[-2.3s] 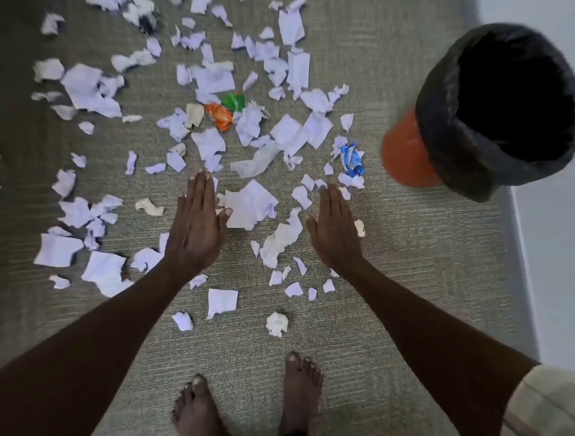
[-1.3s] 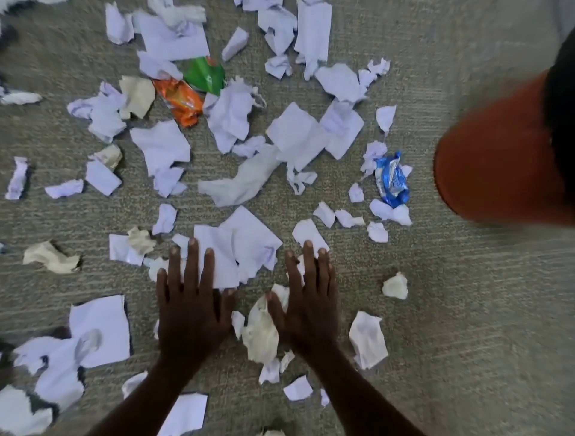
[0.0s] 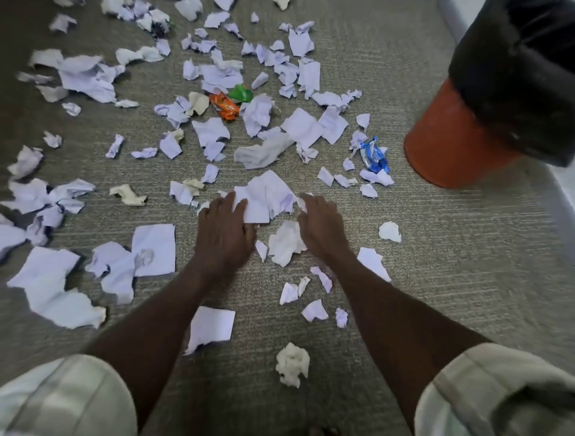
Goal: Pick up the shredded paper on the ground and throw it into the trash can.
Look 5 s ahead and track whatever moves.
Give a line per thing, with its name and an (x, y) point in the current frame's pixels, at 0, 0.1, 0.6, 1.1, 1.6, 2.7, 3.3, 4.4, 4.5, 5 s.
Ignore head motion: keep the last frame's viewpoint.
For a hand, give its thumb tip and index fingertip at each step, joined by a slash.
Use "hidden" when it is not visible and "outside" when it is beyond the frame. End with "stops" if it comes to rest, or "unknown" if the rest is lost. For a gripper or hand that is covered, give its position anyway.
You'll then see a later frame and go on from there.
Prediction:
handful of white paper scraps: (286, 241) (286, 241) (286, 241) (284, 251) (289, 250) (312, 197) (525, 12) hidden hidden hidden
left hand: (249, 229)/(238, 205) (255, 229)/(239, 198) (265, 259)/(227, 211) (229, 245)/(220, 241) (243, 280)/(226, 255) (247, 158)/(299, 195) (280, 126)/(327, 147) (325, 373)/(319, 268) (315, 396)/(325, 288) (315, 334)/(308, 282)
right hand: (301, 214)/(302, 197) (299, 205)/(309, 190) (270, 252)/(286, 221) (280, 247)/(288, 235) (282, 243)/(290, 230) (297, 188)/(297, 191) outside (366, 293)/(341, 224) (377, 316)/(343, 240) (341, 319)/(315, 259)

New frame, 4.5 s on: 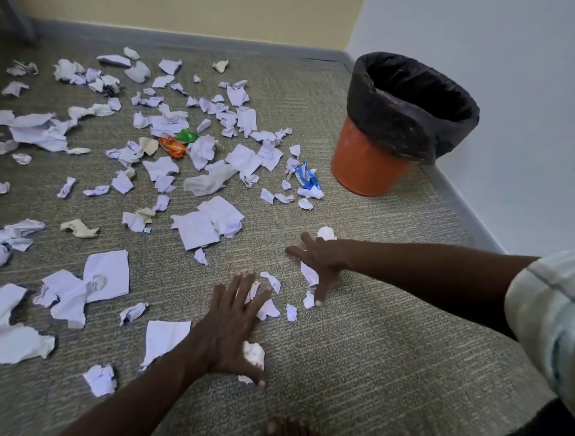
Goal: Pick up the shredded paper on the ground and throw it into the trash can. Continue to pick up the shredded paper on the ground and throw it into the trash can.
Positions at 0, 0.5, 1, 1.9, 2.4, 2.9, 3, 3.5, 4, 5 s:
bunch of small crumpled paper scraps: (274, 307) (270, 302) (269, 303) (230, 263) (229, 242) (267, 150) (294, 102) (398, 97) hidden hidden
left hand: (269, 382)/(269, 284) (268, 331)/(259, 287) (260, 308)/(260, 294) (217, 259)/(233, 261) (185, 206)/(231, 212) (193, 142)/(244, 170) (206, 137)/(254, 164) (213, 150)/(250, 177) (201, 168)/(229, 190) (92, 333)/(58, 325)
right hand: (320, 304)/(286, 246) (291, 314)/(263, 265) (290, 334)/(252, 281) (224, 276)/(223, 272) unknown

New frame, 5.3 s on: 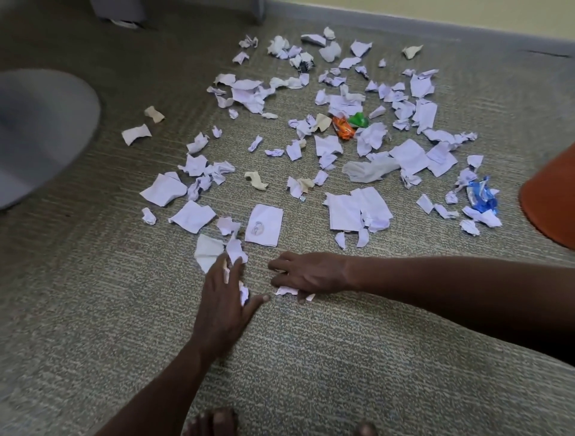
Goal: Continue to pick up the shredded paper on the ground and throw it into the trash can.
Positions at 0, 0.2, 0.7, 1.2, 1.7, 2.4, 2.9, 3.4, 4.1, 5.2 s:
bunch of large torn paper pieces: (228, 252) (225, 241) (250, 231) (261, 221) (276, 224) (331, 157) (390, 129) (506, 78) outside hidden
left hand: (269, 296)/(240, 258) (262, 268)/(226, 232) (267, 244)/(251, 231) (264, 223)/(250, 228) (279, 227)/(270, 227) unknown
right hand: (288, 299)/(276, 278) (290, 285)/(285, 277) (296, 283)/(287, 272) (302, 272)/(305, 269) (319, 228)/(317, 229) (335, 147)/(323, 168) (387, 132)/(388, 141) (509, 58)/(486, 97) outside (359, 79)/(364, 91)

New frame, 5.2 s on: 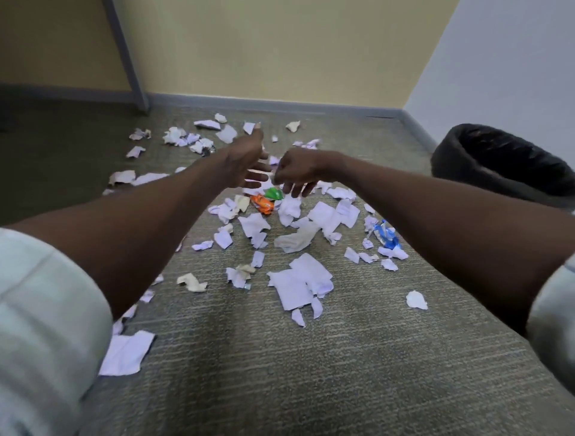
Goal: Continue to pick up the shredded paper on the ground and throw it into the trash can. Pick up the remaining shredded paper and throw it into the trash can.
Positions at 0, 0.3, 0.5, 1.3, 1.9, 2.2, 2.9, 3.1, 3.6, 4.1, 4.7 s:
bunch of crumpled white paper scraps: (119, 297) (119, 297) (119, 297) (119, 297) (136, 300) (159, 316) (168, 292) (171, 272) (216, 228) (235, 207) (264, 183)
flat white paper piece: (126, 352) (126, 352) (126, 352) (126, 352) (145, 341) (161, 352) (206, 345) (246, 328) stops
left hand: (262, 126)/(272, 161) (169, 160)/(180, 192) (124, 218)/(134, 229) (157, 306)/(87, 285) (148, 309)/(128, 316) (172, 319)/(153, 326) (170, 291)/(171, 309) (167, 267)/(172, 281) (219, 222)/(222, 236) (240, 198)/(250, 195) (259, 173)/(279, 176)
right hand: (275, 180)/(281, 186) (229, 231)/(233, 216) (212, 261)/(200, 230) (199, 305)/(164, 262) (205, 301)/(145, 270) (188, 290)/(136, 289) (182, 297)/(181, 295) (186, 278)/(183, 277) (208, 220)/(209, 230) (242, 188)/(236, 193) (271, 172)/(275, 195)

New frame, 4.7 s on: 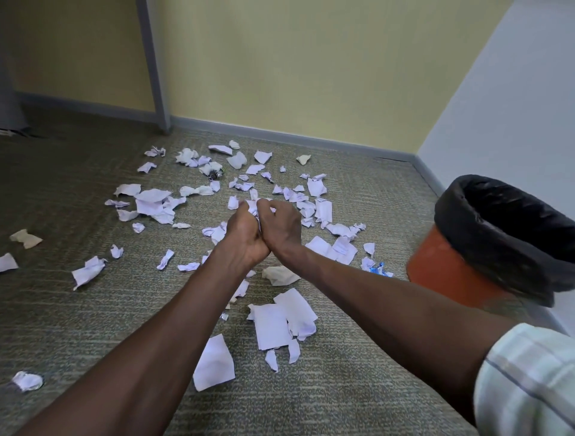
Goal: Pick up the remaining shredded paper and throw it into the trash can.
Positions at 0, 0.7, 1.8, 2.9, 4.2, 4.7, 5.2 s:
bunch of crumpled white paper scraps: (255, 211) (501, 167) hidden hidden hidden hidden hidden
handful of white and beige scraps: (88, 271) (88, 271) (88, 271) (88, 271) (125, 270) (158, 313) (196, 333)
left hand: (251, 200)/(271, 206) (309, 186)/(333, 208) (254, 211)/(276, 225) (21, 299)/(14, 291) (133, 259)/(135, 258) (165, 292)/(161, 297) (212, 324)/(199, 323)
right hand: (262, 201)/(263, 224) (515, 155)/(491, 153) (342, 164)/(338, 167) (199, 296)/(181, 275) (188, 282)/(177, 274) (212, 305)/(217, 305) (229, 318)/(213, 304)

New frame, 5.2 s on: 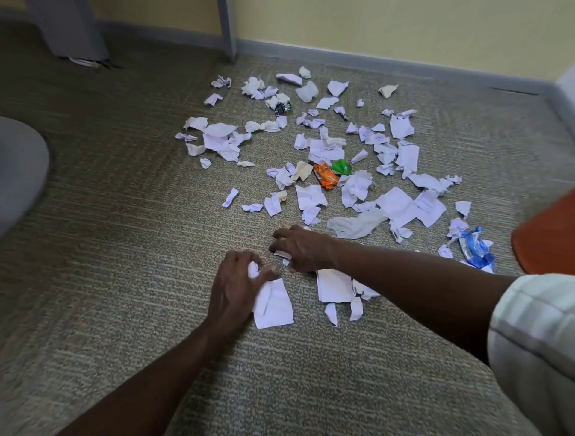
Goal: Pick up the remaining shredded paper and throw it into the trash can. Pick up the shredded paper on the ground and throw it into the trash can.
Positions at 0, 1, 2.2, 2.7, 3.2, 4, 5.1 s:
flat white paper piece: (273, 304) (288, 247) outside outside hidden hidden hidden
handful of white and beige scraps: (257, 274) (275, 241) outside outside hidden hidden hidden
small round white paper scrap: (494, 343) (494, 343) (494, 343) (494, 343) (494, 343) (494, 343) (466, 285)
left hand: (272, 268)/(260, 265) (283, 237)/(272, 243) outside outside outside (459, 204)/(455, 203) (421, 261)/(448, 231)
right hand: (289, 264)/(273, 247) (317, 213)/(301, 217) outside outside outside (490, 310)/(509, 306) (457, 291)/(481, 235)

